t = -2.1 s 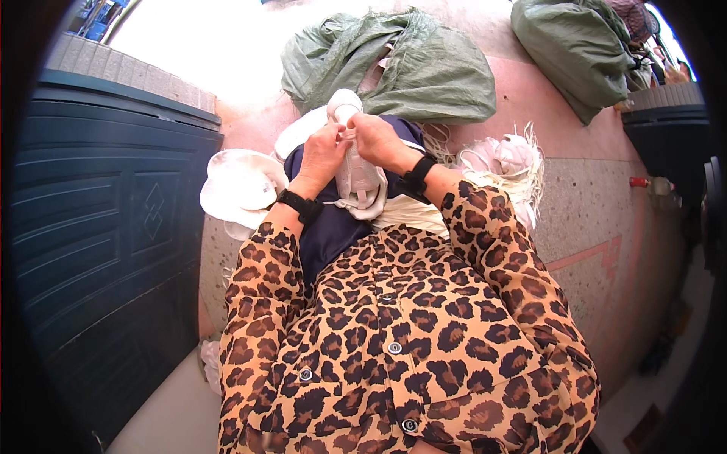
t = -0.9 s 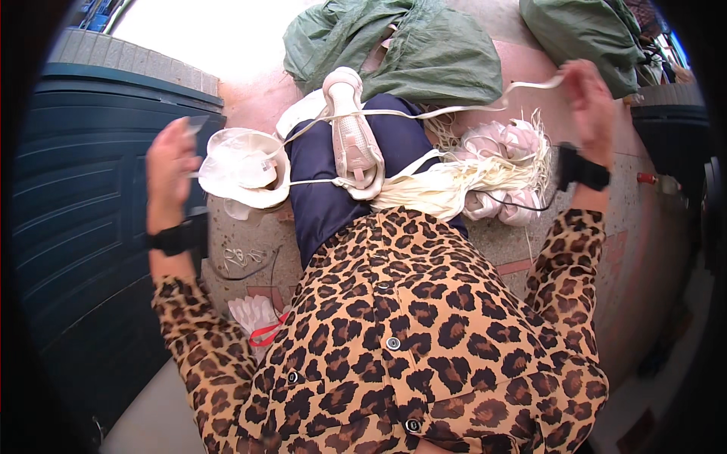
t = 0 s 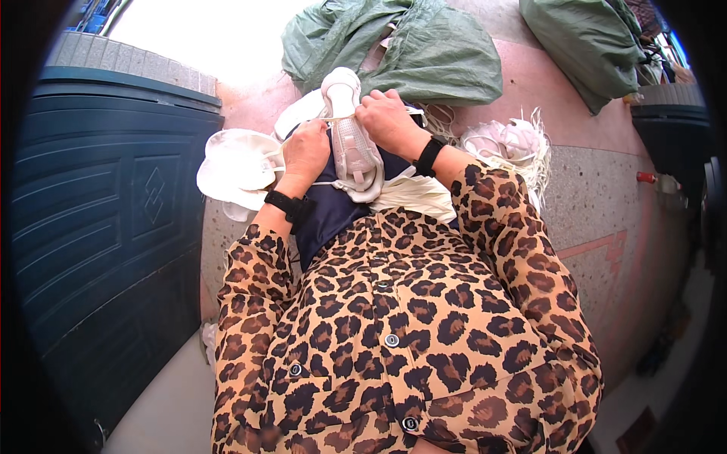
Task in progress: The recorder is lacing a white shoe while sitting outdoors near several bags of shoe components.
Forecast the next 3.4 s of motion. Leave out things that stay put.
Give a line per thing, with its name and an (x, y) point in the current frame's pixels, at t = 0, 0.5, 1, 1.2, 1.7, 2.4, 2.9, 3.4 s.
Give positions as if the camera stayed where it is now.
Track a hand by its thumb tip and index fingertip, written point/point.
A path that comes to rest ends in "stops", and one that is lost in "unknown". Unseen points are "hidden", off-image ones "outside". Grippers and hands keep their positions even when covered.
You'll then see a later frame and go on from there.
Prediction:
flat white shoelace: (342, 118) (346, 116) (346, 120) (349, 122) (343, 120) (361, 113) (342, 117) (365, 117)
left hand: (321, 128)/(321, 127) (328, 119)/(328, 121) (334, 137)/(328, 130) (330, 138)/(333, 130) (333, 133)/(336, 125) (337, 134)/(336, 124) (342, 134)/(344, 123) (408, 159)/(408, 155)
right hand: (368, 120)/(368, 119) (365, 119)/(373, 118) (372, 126)/(370, 122) (374, 126)/(369, 123) (366, 129)/(364, 123) (432, 75)/(427, 76) (354, 134)/(359, 131) (408, 116)/(395, 123)

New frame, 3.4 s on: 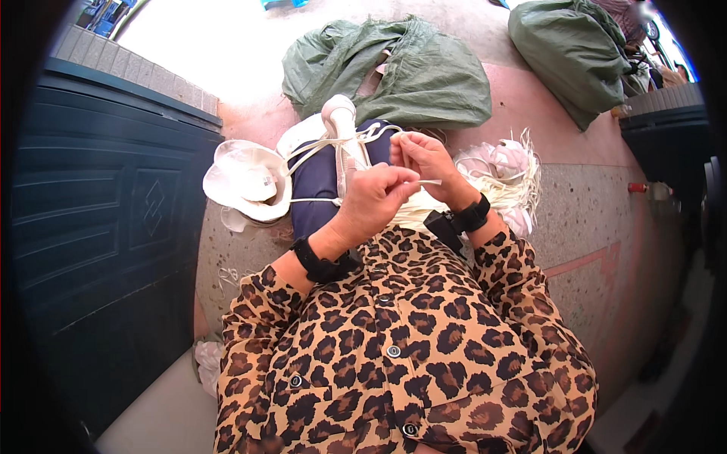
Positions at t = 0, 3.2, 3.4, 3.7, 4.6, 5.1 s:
flat white shoelace: (361, 137) (395, 85) (434, 109) (372, 153) (350, 160) (367, 175)
left hand: (401, 176)/(401, 172) (354, 132)/(348, 133) (347, 135)/(345, 135) (348, 130)/(343, 129) (342, 127)/(340, 125) (343, 124)/(344, 127)

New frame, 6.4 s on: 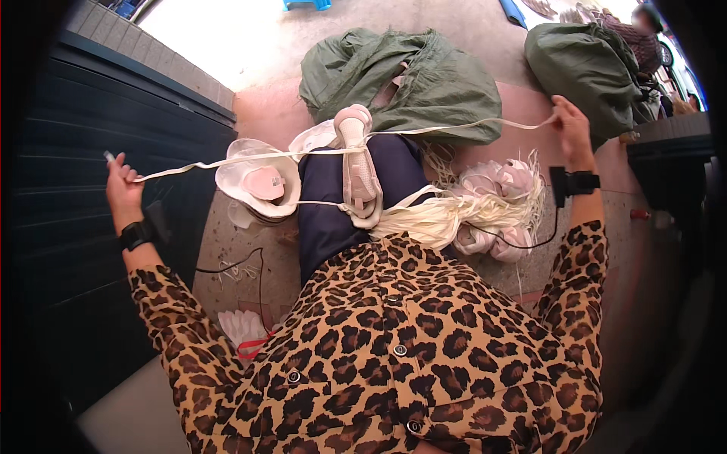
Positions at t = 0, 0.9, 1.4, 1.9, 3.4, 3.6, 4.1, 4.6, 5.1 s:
flat white shoelace: (354, 149) (357, 152) (358, 151) (359, 152) (463, 129) (459, 129) (366, 152) (359, 150) (353, 152)
left hand: (115, 156)/(127, 150) (336, 163)/(335, 164) (340, 164)/(338, 165) (350, 167)/(339, 167) (391, 143)/(389, 143) (360, 145)/(358, 143) (346, 151)/(342, 146) (345, 144)/(343, 140) (357, 166)/(345, 153)
right hand: (559, 104)/(554, 99) (381, 162)/(381, 162) (373, 162)/(376, 161) (372, 167)/(384, 166) (595, 75)/(601, 70) (677, 84)/(672, 89) (356, 167)/(357, 165) (355, 165)/(356, 166) (369, 163)/(367, 160)

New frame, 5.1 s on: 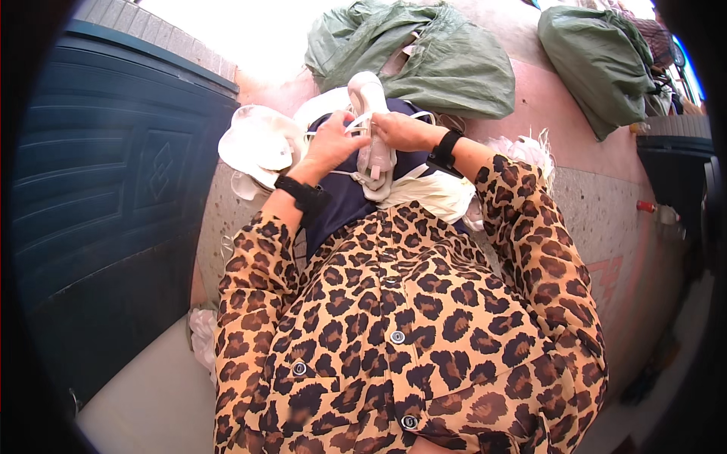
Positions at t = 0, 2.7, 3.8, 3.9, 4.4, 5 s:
left hand: (364, 134)/(351, 121) (345, 141)/(346, 138) (354, 137)/(347, 140) (354, 141)/(345, 142) (351, 145)/(351, 139) (354, 108)/(356, 105)
right hand: (376, 132)/(374, 128) (390, 133)/(392, 135) (382, 139)/(392, 138) (382, 142)/(393, 140) (390, 138)/(386, 131) (384, 136)/(384, 135)

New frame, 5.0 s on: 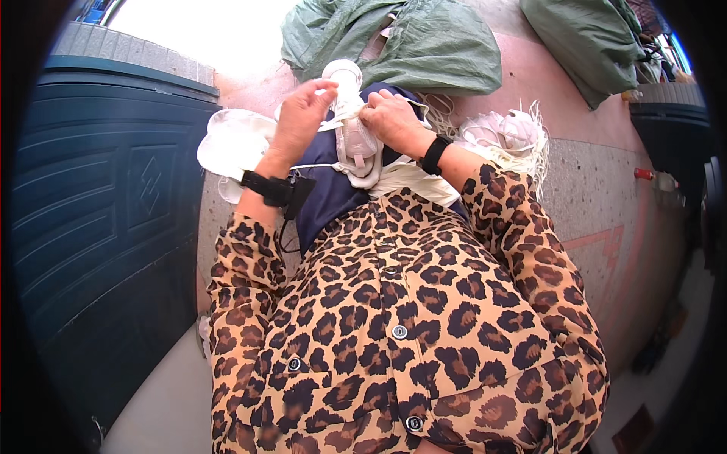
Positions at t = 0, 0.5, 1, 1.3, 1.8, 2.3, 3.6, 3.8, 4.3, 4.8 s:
flat white shoelace: (344, 117) (348, 112) (353, 121) (356, 116) (357, 114) (354, 112) (356, 106) (356, 105) (347, 114) (348, 116)
left hand: (333, 94)/(335, 91) (340, 129)/(333, 133) (348, 128)/(345, 130) (351, 128)/(349, 133) (352, 123)/(349, 125) (344, 120)/(344, 103) (361, 65)/(360, 75) (357, 65)/(356, 72) (341, 141)/(337, 128) (336, 134)/(338, 123)
right hand: (369, 121)/(369, 120) (355, 102)/(355, 102) (366, 126)/(362, 111) (365, 118)/(365, 104) (365, 116)/(363, 103) (366, 115)/(363, 105) (364, 120)/(364, 121) (364, 118)/(364, 119) (346, 125)/(354, 117) (348, 122)/(349, 118)

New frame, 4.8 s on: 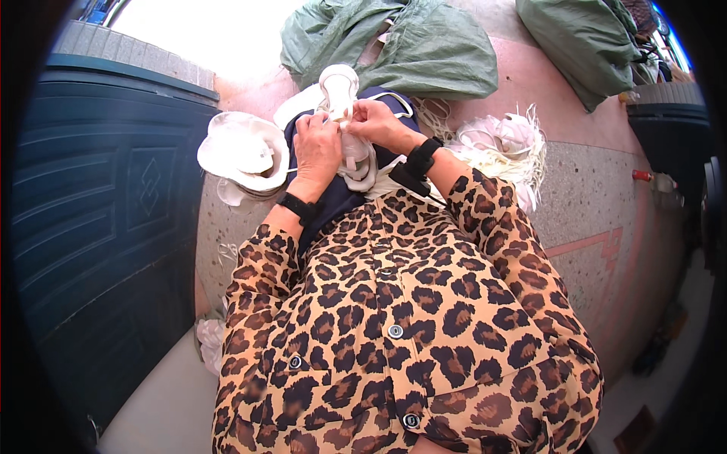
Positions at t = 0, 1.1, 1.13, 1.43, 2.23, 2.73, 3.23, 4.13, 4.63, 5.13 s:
flat white shoelace: (344, 119) (346, 126) (346, 125) (336, 129) (331, 133) (351, 128) (350, 129) (357, 127) stops
left hand: (333, 137)/(335, 127) (192, 154)/(193, 166) (196, 151)/(198, 164) (192, 146)/(197, 160) (121, 202)/(127, 208) (338, 124)/(332, 120) (332, 109)/(331, 107) (322, 120)/(321, 116) (332, 118)/(336, 120) (327, 117)/(329, 112)
right hand: (344, 125)/(345, 122) (420, 105)/(420, 104) (422, 101)/(427, 95) (366, 109)/(359, 96) (361, 132)/(372, 136) (374, 149)/(383, 152) (404, 138)/(406, 142) (513, 141)/(515, 134) (500, 146)/(502, 139) (504, 142)/(501, 133)

